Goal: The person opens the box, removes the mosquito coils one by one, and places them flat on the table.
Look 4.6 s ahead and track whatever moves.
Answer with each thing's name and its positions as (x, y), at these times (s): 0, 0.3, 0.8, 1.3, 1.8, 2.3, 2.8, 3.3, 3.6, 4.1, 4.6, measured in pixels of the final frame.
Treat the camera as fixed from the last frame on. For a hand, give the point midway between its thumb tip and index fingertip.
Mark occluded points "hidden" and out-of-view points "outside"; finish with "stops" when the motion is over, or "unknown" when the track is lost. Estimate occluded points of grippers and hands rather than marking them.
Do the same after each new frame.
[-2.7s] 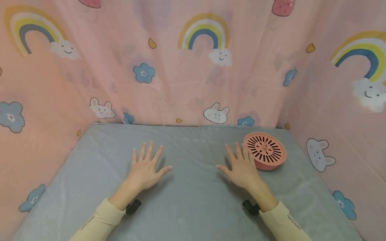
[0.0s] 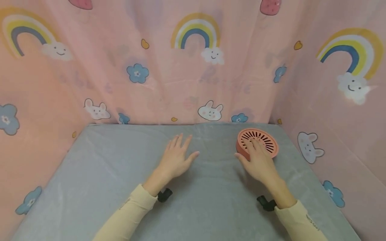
round pink mosquito coil box: (256, 149) (256, 149) (256, 149) (256, 149) (256, 149) (256, 149) (257, 149) (255, 149) (252, 148) (245, 146) (236, 144)
pink slotted lid: (258, 143) (258, 143) (258, 143) (258, 143) (258, 143) (257, 143) (257, 144) (255, 143) (253, 141) (245, 140) (236, 138)
left hand: (200, 143) (206, 141) (219, 139) (231, 137) (240, 136) (247, 139) (249, 140) (246, 140) (243, 138) (236, 136) (227, 135)
right hand: (246, 146) (252, 144) (265, 139) (275, 139) (277, 139) (274, 141) (273, 142) (272, 142) (271, 141) (263, 139) (254, 137)

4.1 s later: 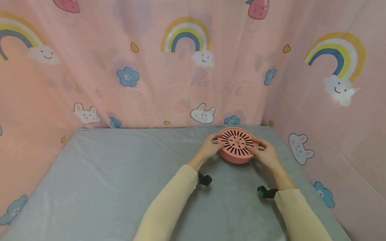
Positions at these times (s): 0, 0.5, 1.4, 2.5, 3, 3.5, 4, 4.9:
round pink mosquito coil box: (236, 148) (227, 146) (206, 145) (184, 149) (179, 151) stops
pink slotted lid: (237, 142) (228, 140) (206, 139) (184, 143) (179, 145) stops
left hand: (228, 138) (219, 137) (197, 135) (176, 140) (172, 143) stops
right hand: (255, 141) (246, 139) (225, 138) (202, 141) (197, 144) (196, 143) (197, 137) (182, 139)

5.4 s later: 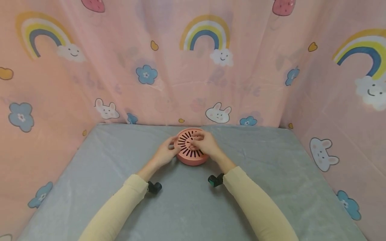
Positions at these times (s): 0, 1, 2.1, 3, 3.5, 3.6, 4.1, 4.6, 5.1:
pink slotted lid: (193, 144) (208, 140) (225, 135) (222, 138) stops
right hand: (196, 138) (213, 133) (230, 128) (228, 132) (227, 130) (225, 130) (212, 131) (201, 133) (196, 135)

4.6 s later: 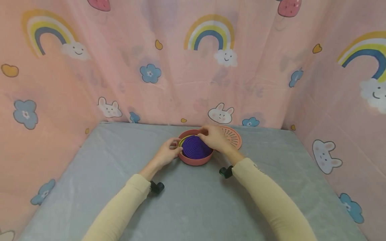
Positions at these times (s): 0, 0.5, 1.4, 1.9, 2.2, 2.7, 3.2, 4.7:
purple mosquito coil: (197, 147) (197, 147) (196, 147) (197, 146) (198, 145) (198, 145) (198, 144) (217, 142)
right hand: (204, 133) (199, 135) (197, 138) (199, 135) (200, 134) (202, 133) (203, 132) (225, 129)

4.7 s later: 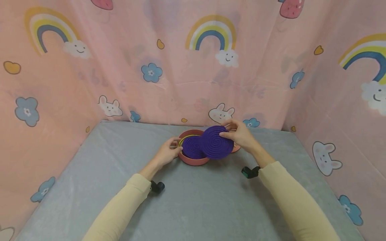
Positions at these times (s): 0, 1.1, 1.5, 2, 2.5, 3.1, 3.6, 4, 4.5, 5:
purple mosquito coil: (217, 142) (252, 147) (259, 149) (258, 150) stops
right hand: (226, 129) (262, 135) (269, 137) (269, 140) (270, 140) (263, 135) (244, 133) (230, 132) (216, 132) (207, 131)

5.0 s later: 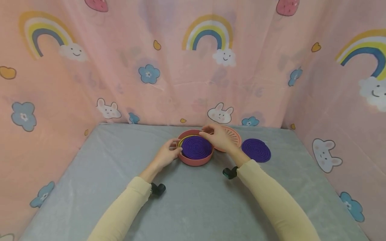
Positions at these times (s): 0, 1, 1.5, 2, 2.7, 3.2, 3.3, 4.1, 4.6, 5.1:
purple mosquito coil: (197, 148) (197, 148) (196, 148) (196, 146) (198, 145) (199, 141) (200, 141) (219, 145) (234, 149) (256, 152)
right hand: (206, 131) (195, 136) (195, 139) (196, 136) (201, 133) (206, 129) (207, 129) (224, 133) (242, 136) (264, 140)

